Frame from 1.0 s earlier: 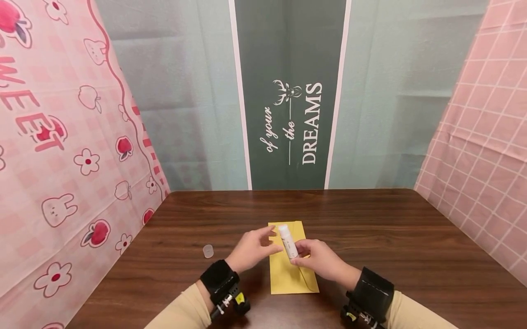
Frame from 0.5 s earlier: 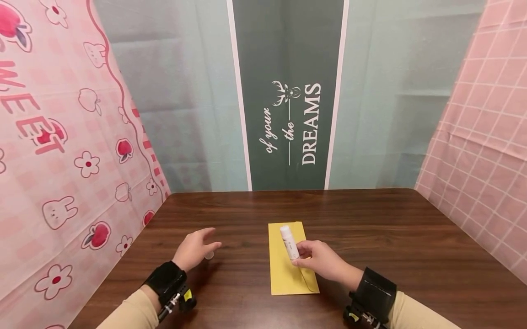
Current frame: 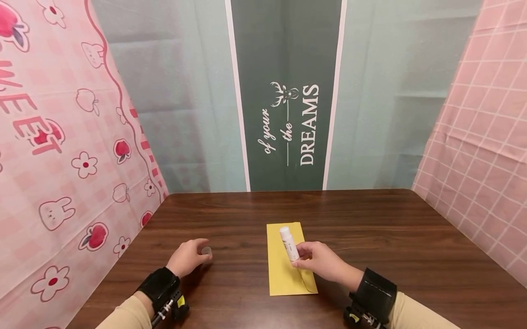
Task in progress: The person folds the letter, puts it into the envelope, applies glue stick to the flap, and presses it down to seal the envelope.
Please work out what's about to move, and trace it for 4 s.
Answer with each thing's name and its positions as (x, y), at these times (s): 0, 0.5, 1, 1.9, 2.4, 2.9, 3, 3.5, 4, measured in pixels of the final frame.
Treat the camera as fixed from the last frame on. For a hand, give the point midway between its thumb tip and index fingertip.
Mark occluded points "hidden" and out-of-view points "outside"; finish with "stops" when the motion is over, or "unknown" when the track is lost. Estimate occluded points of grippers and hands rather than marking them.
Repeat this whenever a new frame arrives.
white glue stick: (290, 245) (289, 246) (288, 245) (287, 247) (288, 248) (288, 248) (288, 248) (281, 246) (216, 238)
translucent glue stick cap: (207, 252) (208, 253) (216, 235) (264, 231) (276, 229) (280, 231) (279, 231) (272, 232) (212, 226)
left hand: (213, 253) (214, 256) (222, 238) (274, 236) (283, 233) (287, 237) (287, 238) (278, 236) (219, 227)

